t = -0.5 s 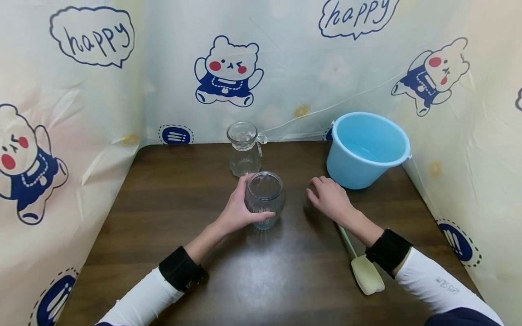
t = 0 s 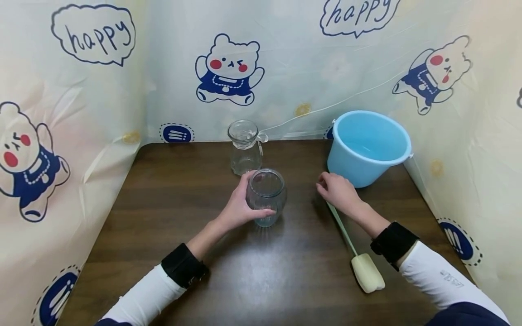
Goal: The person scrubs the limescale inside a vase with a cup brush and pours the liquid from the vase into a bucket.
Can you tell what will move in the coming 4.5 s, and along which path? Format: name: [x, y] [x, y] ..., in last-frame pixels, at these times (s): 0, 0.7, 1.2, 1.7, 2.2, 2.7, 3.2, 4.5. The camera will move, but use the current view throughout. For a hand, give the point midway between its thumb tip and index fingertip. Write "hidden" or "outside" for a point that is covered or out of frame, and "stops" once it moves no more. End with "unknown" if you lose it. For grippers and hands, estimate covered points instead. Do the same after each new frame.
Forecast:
green-handled sponge cup brush: [352, 248] [352, 248] [352, 249] [338, 221] [321, 146] [281, 134] [270, 165] [272, 190]
left hand: [259, 192] [247, 177] [222, 183] [218, 190] [221, 192] [221, 195] [222, 195] [224, 191]
right hand: [311, 184] [323, 208] [327, 215] [319, 185] [319, 115] [278, 105] [263, 145] [271, 178]

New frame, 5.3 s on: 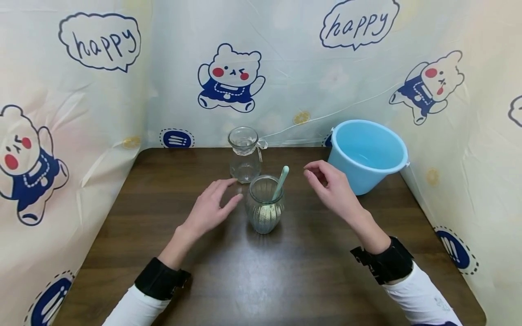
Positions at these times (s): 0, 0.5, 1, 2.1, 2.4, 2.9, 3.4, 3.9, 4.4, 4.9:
green-handled sponge cup brush: [276, 196] [276, 196] [258, 196] [272, 192] [276, 177] [268, 192] [272, 174] [264, 187] [266, 181] [267, 186]
left hand: [231, 189] [256, 191] [262, 189] stops
right hand: [297, 173] [266, 173] [245, 181] [265, 169] [269, 154] [259, 172] [266, 151] [255, 166] [259, 158] [258, 166]

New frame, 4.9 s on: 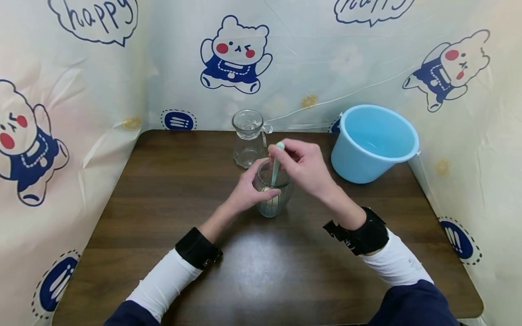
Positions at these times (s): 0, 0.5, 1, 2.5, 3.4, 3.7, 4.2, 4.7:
green-handled sponge cup brush: [274, 177] [275, 179] [286, 172] [281, 182] [276, 182] [276, 181] [280, 162] [272, 183]
right hand: [264, 154] [265, 157] [279, 146] [271, 162] [262, 164] [263, 163] [272, 145] [258, 168]

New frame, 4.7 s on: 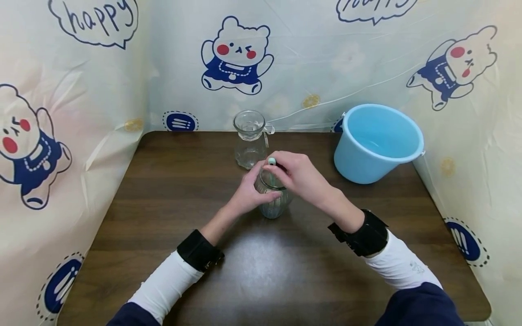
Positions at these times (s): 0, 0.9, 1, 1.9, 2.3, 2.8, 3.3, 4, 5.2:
green-handled sponge cup brush: [273, 185] [281, 165] [278, 169] [284, 161] [279, 169] [272, 183] [281, 163] [272, 180] [278, 180]
right hand: [259, 170] [274, 151] [270, 154] [280, 140] [272, 153] [260, 167] [275, 140] [261, 162] [269, 159]

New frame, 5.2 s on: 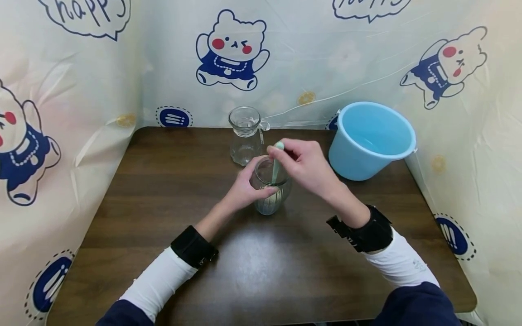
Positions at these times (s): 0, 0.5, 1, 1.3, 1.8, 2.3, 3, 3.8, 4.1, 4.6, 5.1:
green-handled sponge cup brush: [274, 177] [276, 175] [281, 169] [278, 176] [279, 171] [277, 168] [273, 179] [278, 170] [283, 160] [271, 179] [273, 176]
right hand: [265, 155] [266, 155] [270, 145] [268, 158] [269, 154] [266, 152] [262, 162] [270, 145] [278, 132] [262, 161] [265, 154]

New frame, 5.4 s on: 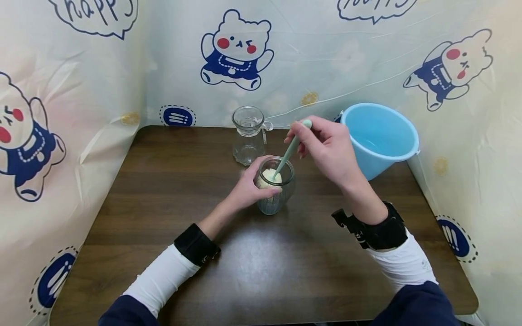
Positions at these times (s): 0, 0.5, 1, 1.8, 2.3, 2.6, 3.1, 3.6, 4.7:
green-handled sponge cup brush: [285, 158] [274, 171] [273, 176] [278, 172] [278, 174] [284, 160] [283, 174] [283, 173] [282, 182]
right hand: [282, 133] [266, 151] [264, 157] [268, 154] [268, 156] [273, 141] [271, 157] [272, 154] [273, 167]

